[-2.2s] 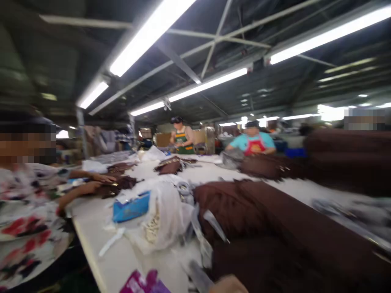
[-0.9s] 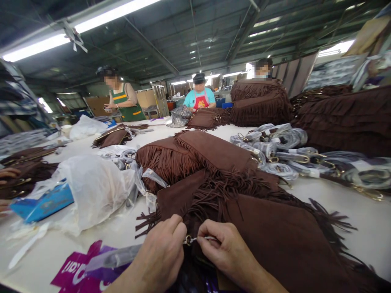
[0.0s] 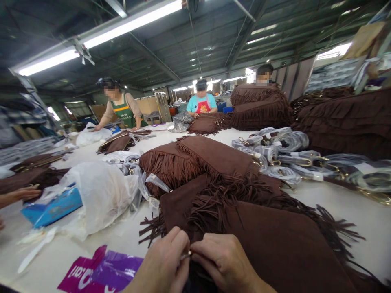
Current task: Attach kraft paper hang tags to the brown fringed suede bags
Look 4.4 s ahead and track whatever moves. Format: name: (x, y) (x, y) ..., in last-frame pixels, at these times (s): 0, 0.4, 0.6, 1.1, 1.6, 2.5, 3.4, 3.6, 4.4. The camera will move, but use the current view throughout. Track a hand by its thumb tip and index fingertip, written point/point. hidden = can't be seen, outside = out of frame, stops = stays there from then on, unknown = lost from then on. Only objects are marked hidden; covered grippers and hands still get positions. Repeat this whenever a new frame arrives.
brown fringed suede bag: (278, 246) (272, 239) (266, 236) (265, 235) (266, 237) (271, 237) (271, 237) (271, 237) (280, 252)
kraft hang tag with white string: hidden hidden hidden hidden (207, 265) (209, 269) (203, 273) (200, 257) (151, 217)
plastic-wrapped wrist strap: (158, 275) (183, 284) (183, 288) (184, 284) (179, 276) stops
left hand: (179, 257)/(186, 260) (173, 276)/(181, 264) (172, 277)/(180, 268) (180, 266)/(183, 274) (174, 236)/(176, 241) (193, 245)/(189, 257) (178, 226)/(174, 233) (175, 230)/(173, 238) (151, 211)/(156, 211)
right hand: (193, 253)/(193, 259) (193, 265)/(202, 286) (192, 265)/(205, 287) (191, 269)/(205, 287) (195, 242)/(192, 249) (195, 234)/(196, 243) outside/(196, 278) (203, 259)/(198, 266) (206, 255)/(205, 258)

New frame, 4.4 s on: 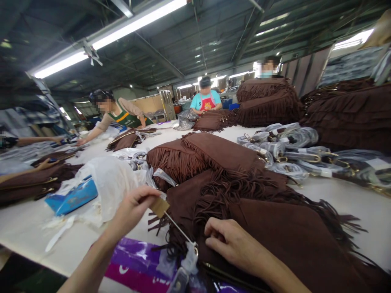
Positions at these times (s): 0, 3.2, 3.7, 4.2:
brown fringed suede bag: (281, 240) (180, 199) stops
white plastic bag of tags: (111, 187) (92, 190) (93, 190) (89, 193)
bunch of kraft hang tags: hidden (150, 227) (136, 226) (128, 229)
left hand: (159, 201)/(164, 202) (96, 208)/(106, 210) (95, 213)/(102, 217) (66, 226)/(78, 229)

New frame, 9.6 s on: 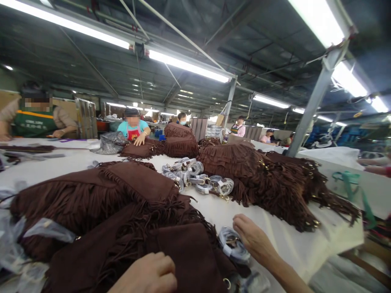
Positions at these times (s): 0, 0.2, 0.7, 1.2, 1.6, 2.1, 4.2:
coiled plastic-wrapped shoulder strap: (233, 245) (226, 240) (246, 241) (251, 241) (246, 236) (240, 244) hidden
left hand: (174, 277)/(176, 289) (197, 259)/(203, 270) (216, 229)/(224, 233) (226, 225)/(226, 229) (225, 222)/(226, 229) (222, 229)/(223, 237) (139, 245)/(130, 259)
right hand: (234, 228)/(234, 235) (230, 251)/(229, 256) (249, 240)/(243, 238) (257, 238)/(253, 244) (256, 246)/(259, 260) (248, 248)/(250, 259) outside

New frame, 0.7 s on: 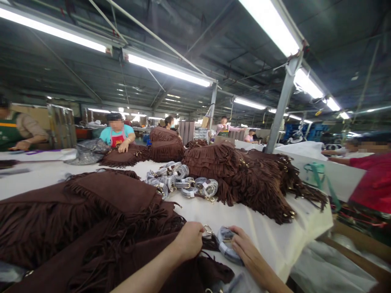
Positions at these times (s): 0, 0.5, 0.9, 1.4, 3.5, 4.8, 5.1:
brown fringed suede bag: (177, 269) (177, 269) (177, 269) (177, 269) (168, 277) (166, 273) (168, 274)
coiled plastic-wrapped shoulder strap: (229, 243) (233, 243) (225, 240) (220, 250) hidden outside outside
left hand: (199, 236)/(207, 239) (209, 230)/(209, 234) (205, 228)/(206, 235) (201, 236)/(202, 245) (107, 272)/(94, 292) outside outside
right hand: (232, 242)/(227, 241) (238, 238)/(236, 246) (234, 248)/(238, 264) (228, 252)/(230, 264) outside outside outside

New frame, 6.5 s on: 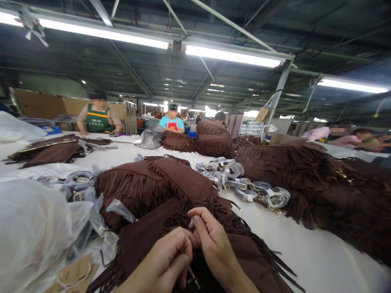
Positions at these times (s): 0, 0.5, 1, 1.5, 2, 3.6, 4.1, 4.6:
brown fringed suede bag: (244, 260) (241, 252) (238, 243) (233, 241) (239, 250) (233, 248) stops
right hand: (194, 214)/(188, 217) (210, 205)/(198, 208) (192, 224)/(189, 236) (194, 232)/(194, 232) (200, 238)/(199, 230) (192, 251)/(192, 254) (174, 175)/(173, 174) (194, 241)/(196, 246)

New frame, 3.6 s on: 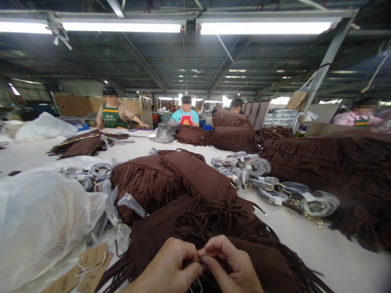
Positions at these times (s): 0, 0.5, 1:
right hand: (204, 260)/(204, 263) (184, 171)/(184, 170) (206, 250)/(209, 254)

